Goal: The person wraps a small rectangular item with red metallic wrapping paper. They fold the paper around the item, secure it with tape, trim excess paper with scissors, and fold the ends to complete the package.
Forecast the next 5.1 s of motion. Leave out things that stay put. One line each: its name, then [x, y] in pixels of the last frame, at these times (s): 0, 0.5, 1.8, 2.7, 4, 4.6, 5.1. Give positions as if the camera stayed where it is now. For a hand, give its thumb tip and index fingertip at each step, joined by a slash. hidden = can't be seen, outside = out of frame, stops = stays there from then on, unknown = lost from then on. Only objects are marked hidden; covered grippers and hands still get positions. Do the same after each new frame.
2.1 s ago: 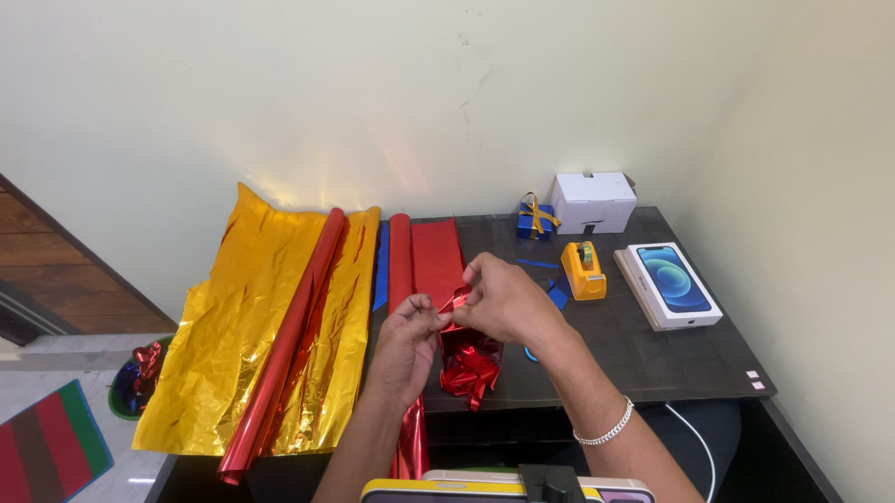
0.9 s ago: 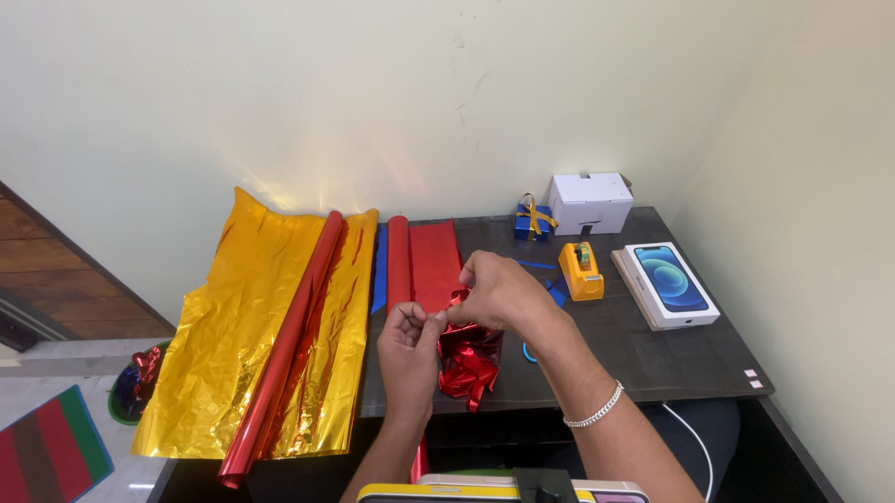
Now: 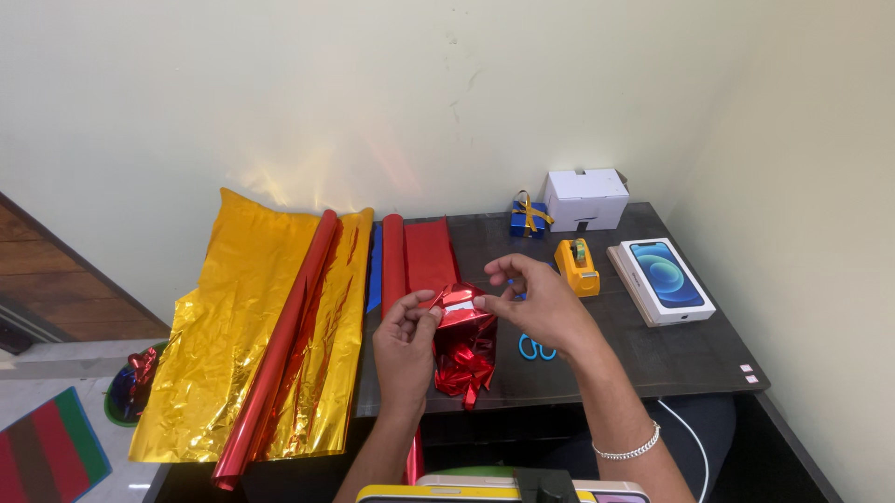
left hand: [436, 310]/[434, 294] [438, 311]/[443, 300] [441, 307]/[441, 303] [453, 316]/[449, 308] [460, 312]/[466, 299] stops
right hand: [476, 306]/[487, 276] [479, 301]/[476, 292] [476, 308]/[473, 293] [520, 278]/[519, 269] [586, 265]/[589, 276] [593, 265]/[590, 272] [593, 276]/[593, 274]

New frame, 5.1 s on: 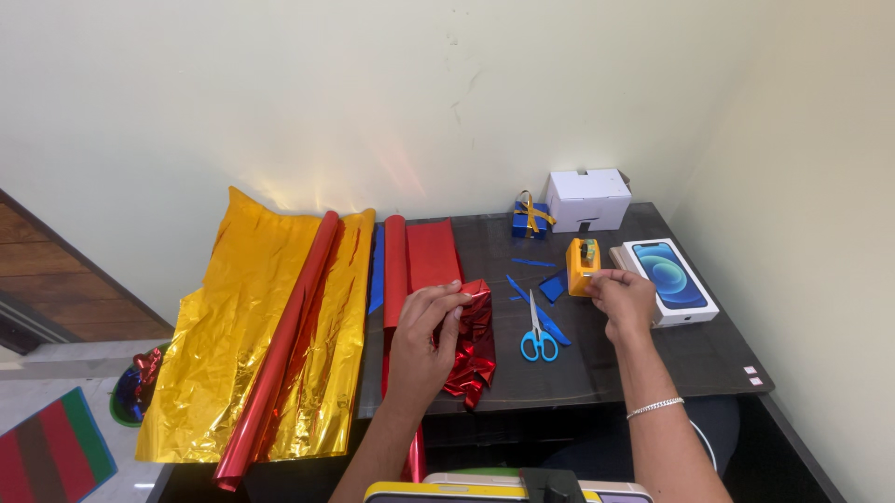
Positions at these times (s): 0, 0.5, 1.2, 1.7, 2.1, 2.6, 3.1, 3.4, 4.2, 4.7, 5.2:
box wrapped in red metallic paper: [473, 340] [473, 341] [473, 339] [470, 337] [467, 335] [467, 334] [470, 337] [471, 337] [449, 317] [442, 297] [475, 282]
piece of clear tape: hidden [587, 281] [582, 295] [481, 298] [464, 303] [467, 303] [468, 305] [469, 305] hidden hidden hidden
left hand: [459, 311]/[465, 299] [459, 311]/[465, 299] [459, 313]/[465, 300] [458, 320]/[462, 303] [459, 319]/[448, 296] [460, 322]/[450, 293] [461, 323]/[461, 301] [462, 324]/[461, 301] [427, 289]/[422, 279] [385, 301]/[378, 303] [430, 322]/[415, 296]
right hand: [596, 276]/[596, 275] [592, 286]/[592, 283] [584, 292]/[615, 284] [490, 299]/[512, 279] [470, 305]/[494, 284] [472, 303]/[500, 287] [473, 305]/[499, 289] [473, 306]/[497, 291] [496, 325]/[518, 314] [484, 331]/[523, 309] [510, 290]/[507, 281]

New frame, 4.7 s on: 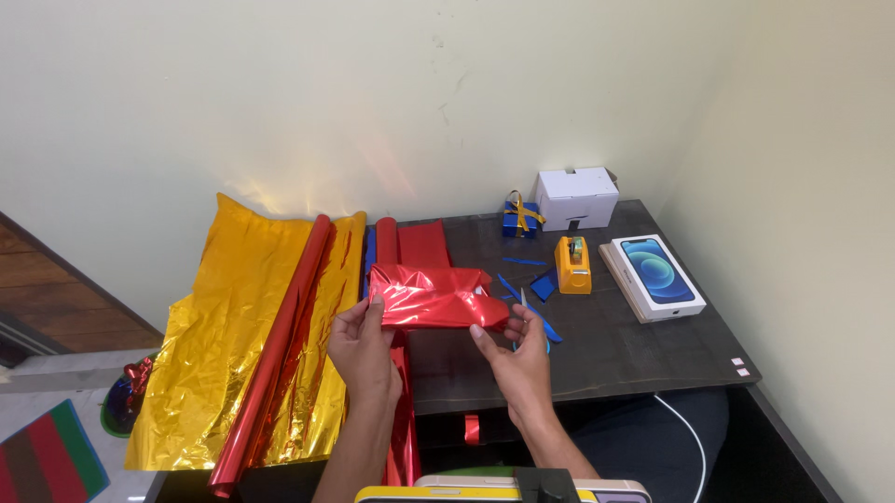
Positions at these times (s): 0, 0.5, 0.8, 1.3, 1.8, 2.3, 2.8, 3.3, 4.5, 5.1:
box wrapped in red metallic paper: [434, 298] [465, 282] [476, 283] [457, 303] [449, 318] [449, 320] [448, 321] [444, 314] [456, 281] [370, 300]
left hand: [376, 303]/[370, 305] [422, 323]/[406, 297] [425, 304]/[396, 274] [414, 285]/[417, 282] [440, 283]/[424, 254] [442, 274]/[442, 243] [430, 256]/[417, 242] [455, 318]/[429, 275] [429, 302]/[438, 294] [387, 302]/[384, 293]
right hand: [476, 331]/[515, 308] [500, 290]/[497, 281] [498, 283]/[504, 258] [478, 300]/[479, 266] [465, 316]/[464, 281] [462, 319]/[467, 287] [465, 322]/[472, 289] [462, 324]/[472, 292] [466, 305]/[467, 293] [519, 329]/[522, 323]

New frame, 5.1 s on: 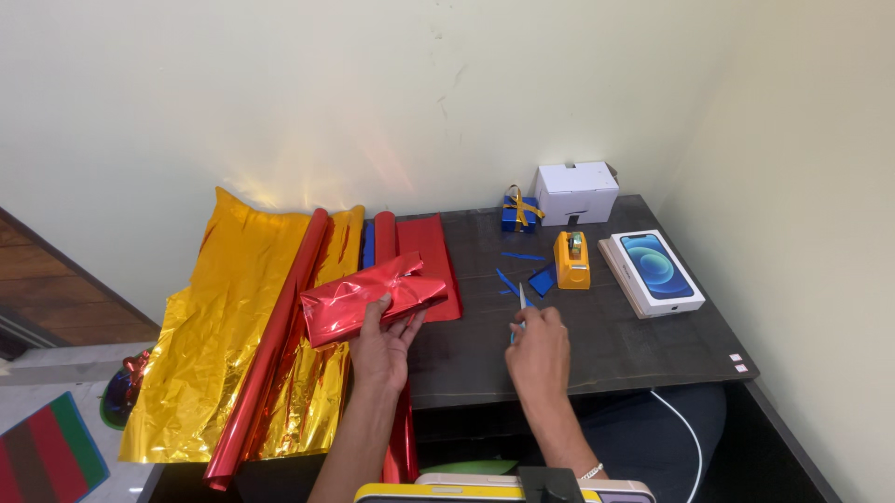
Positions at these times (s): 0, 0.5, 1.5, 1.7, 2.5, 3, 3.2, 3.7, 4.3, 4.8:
box wrapped in red metallic paper: [368, 298] [374, 300] [355, 301] [351, 303] [350, 299] [355, 300] [355, 300] [354, 300] [386, 299] [380, 301]
blue-handled scissors: [523, 307] [524, 323] [510, 311] [507, 313] [445, 349] [439, 340] [439, 340] [446, 340] [477, 293] [476, 287]
left hand: [385, 299]/[382, 291] [391, 299]/[380, 292] [385, 303]/[366, 293] [381, 302]/[357, 293] [381, 297]/[361, 287] [390, 301]/[376, 293] [389, 302]/[372, 291] [389, 303]/[372, 291] [415, 309]/[396, 291] [415, 308]/[391, 292]
right hand: [517, 326]/[520, 320] [512, 341]/[530, 338] [510, 332]/[522, 310] [508, 337]/[523, 306] [437, 367]/[434, 354] [433, 359]/[430, 351] [431, 358]/[429, 352] [435, 358]/[434, 346] [453, 311]/[466, 291] [451, 307]/[464, 288]

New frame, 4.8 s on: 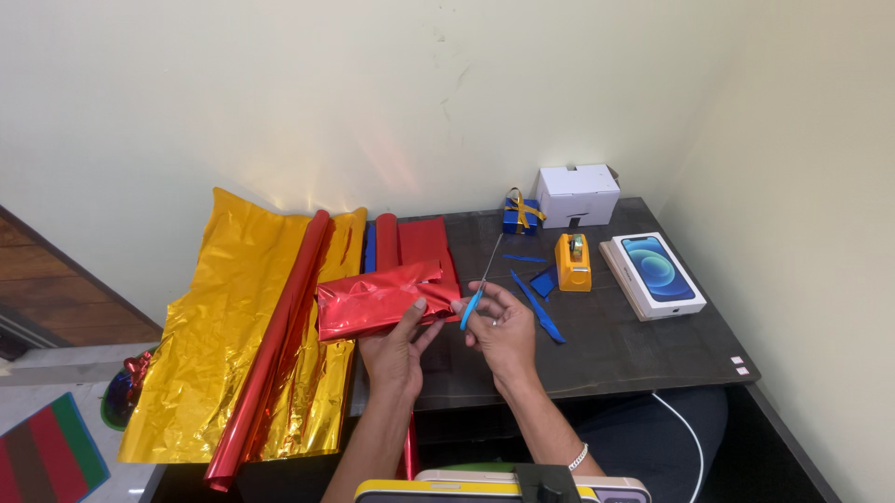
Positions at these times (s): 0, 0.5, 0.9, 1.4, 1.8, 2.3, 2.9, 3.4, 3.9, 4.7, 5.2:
box wrapped in red metallic paper: [385, 299] [351, 290] [348, 292] [353, 296] [353, 295] [348, 296] [343, 298] [346, 299] [353, 298] [349, 297] [338, 298]
blue-handled scissors: [481, 286] [461, 327] [432, 350] [433, 338] [433, 340] [431, 348] [429, 346] [429, 350] [434, 345] [432, 349] [435, 358]
left hand: [420, 307]/[396, 290] [388, 300]/[350, 289] [385, 296]/[351, 292] [393, 300]/[360, 296] [393, 300]/[357, 297] [386, 301]/[350, 297] [386, 301]/[347, 299] [384, 301]/[345, 297] [393, 303]/[358, 300] [389, 303]/[350, 299] [390, 299]/[329, 294]
right hand: [455, 306]/[468, 287] [447, 341]/[450, 328] [419, 366]/[418, 356] [423, 356]/[419, 351] [423, 360]/[419, 351] [420, 367]/[417, 357] [419, 367]/[418, 362] [418, 369]/[418, 366] [425, 362]/[420, 358] [424, 366]/[421, 364] [429, 382]/[424, 369]

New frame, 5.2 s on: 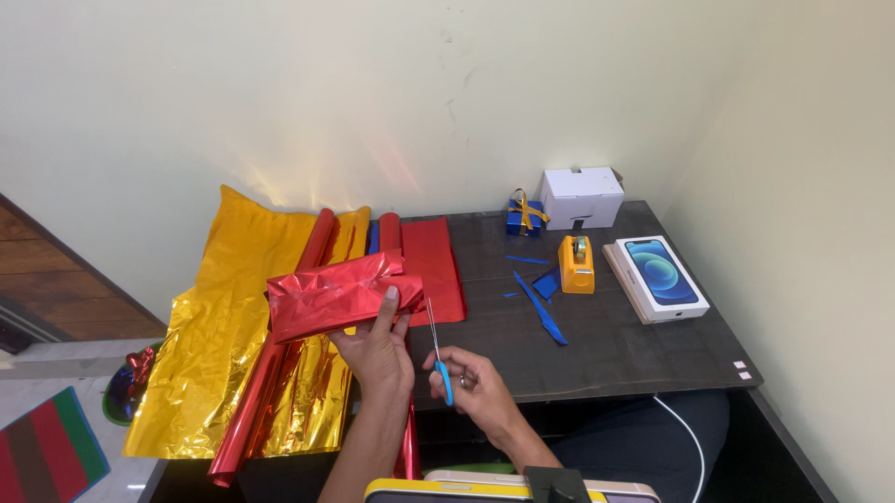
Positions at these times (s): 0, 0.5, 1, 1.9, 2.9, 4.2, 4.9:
box wrapped in red metallic paper: [341, 296] [340, 298] [340, 296] [350, 300] [355, 300] [370, 304] [348, 296]
blue-handled scissors: [438, 358] [431, 363] [430, 363] [435, 348] [437, 344] [448, 340] [434, 365]
left hand: [394, 299]/[332, 293] [393, 298]/[333, 295] [391, 298]/[334, 296] [405, 302]/[350, 298] [410, 303]/[355, 296] [422, 311]/[373, 300] [385, 296]/[351, 290]
right hand: [431, 382]/[426, 369] [426, 386]/[421, 377] [426, 387]/[420, 378] [424, 367]/[420, 362] [429, 365]/[424, 360] [437, 358]/[435, 354] [429, 383]/[423, 378]

